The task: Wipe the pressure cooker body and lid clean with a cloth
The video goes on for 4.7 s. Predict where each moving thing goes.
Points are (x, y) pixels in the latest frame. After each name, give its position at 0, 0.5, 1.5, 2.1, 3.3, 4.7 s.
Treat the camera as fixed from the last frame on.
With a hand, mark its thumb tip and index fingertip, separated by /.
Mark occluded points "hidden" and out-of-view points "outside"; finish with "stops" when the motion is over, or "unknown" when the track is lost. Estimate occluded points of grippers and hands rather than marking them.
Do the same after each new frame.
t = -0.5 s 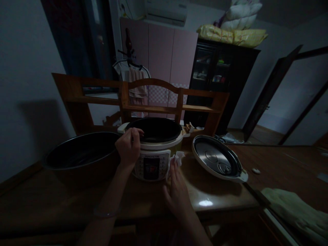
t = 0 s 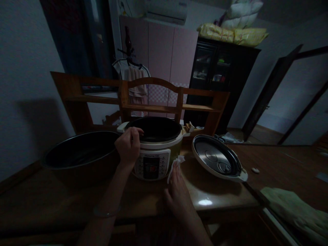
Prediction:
white wiping cloth: (176, 165) (177, 168) (180, 156) (177, 149) (180, 158) (177, 153)
right hand: (171, 190)/(176, 164) (171, 190)/(178, 166) (172, 172)/(181, 149) (170, 172)/(176, 148) (174, 176)/(181, 154) (172, 175)/(178, 150)

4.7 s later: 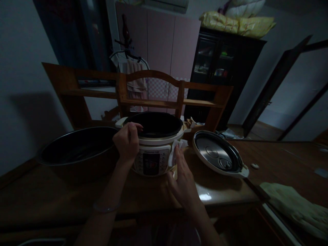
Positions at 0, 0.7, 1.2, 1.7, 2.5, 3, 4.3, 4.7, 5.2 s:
white wiping cloth: (177, 149) (176, 158) (177, 163) (176, 166) (177, 163) (182, 150) (176, 160) stops
right hand: (172, 171)/(179, 146) (172, 180)/(176, 155) (171, 182)/(178, 160) (169, 181)/(182, 158) (166, 172)/(176, 156) (176, 157)/(178, 143) (164, 170)/(178, 155) (169, 167)/(180, 156) (167, 169)/(182, 156)

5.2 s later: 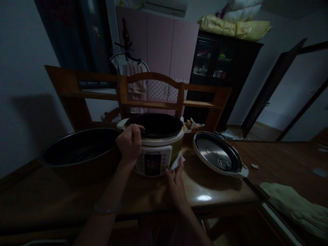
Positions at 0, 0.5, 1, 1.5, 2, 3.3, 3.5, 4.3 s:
white wiping cloth: (177, 161) (177, 162) (177, 162) (180, 157) (183, 143) (180, 162) (179, 160) (177, 150)
right hand: (168, 169)/(182, 157) (167, 171)/(179, 156) (164, 174)/(178, 158) (167, 165)/(181, 150) (172, 155)/(184, 137) (173, 166)/(173, 156) unknown

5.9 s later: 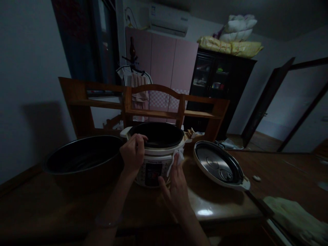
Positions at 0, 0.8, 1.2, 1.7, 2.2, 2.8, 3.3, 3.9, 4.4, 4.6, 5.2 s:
white wiping cloth: (176, 159) (180, 168) (181, 169) (181, 170) (188, 152) (179, 158) (177, 165) (180, 168) (173, 179) (175, 179) (183, 152)
right hand: (161, 176)/(178, 156) (170, 179)/(185, 162) (170, 180)/(184, 164) (170, 179)/(183, 164) (181, 162)/(189, 148) (166, 174)/(181, 155) (166, 183)/(178, 162) (171, 180)/(182, 163) (166, 195)/(176, 173) (167, 191)/(177, 173) (179, 158)/(187, 145)

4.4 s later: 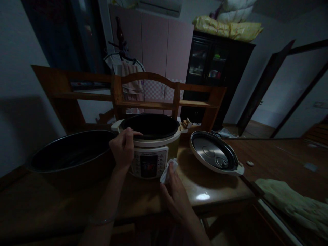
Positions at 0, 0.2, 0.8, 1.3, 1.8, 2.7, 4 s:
white wiping cloth: (169, 169) (171, 169) (178, 142) (172, 154) (164, 169) (164, 164) (168, 166)
right hand: (163, 185)/(172, 164) (164, 181)/(174, 163) (174, 149)/(182, 135) (156, 172)/(172, 150) (157, 182)/(170, 162) (165, 178)/(170, 157) (161, 183)/(169, 163)

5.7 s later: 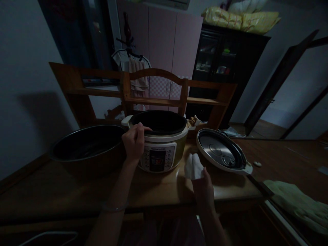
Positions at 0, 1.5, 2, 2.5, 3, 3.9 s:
white wiping cloth: (194, 167) (186, 146) (181, 152) (187, 147) (182, 150) (187, 143)
right hand: (205, 169)/(194, 159) (186, 150)/(183, 142) (179, 162)/(180, 147) (187, 153)/(183, 143) (179, 160)/(181, 145) (188, 148)/(186, 138)

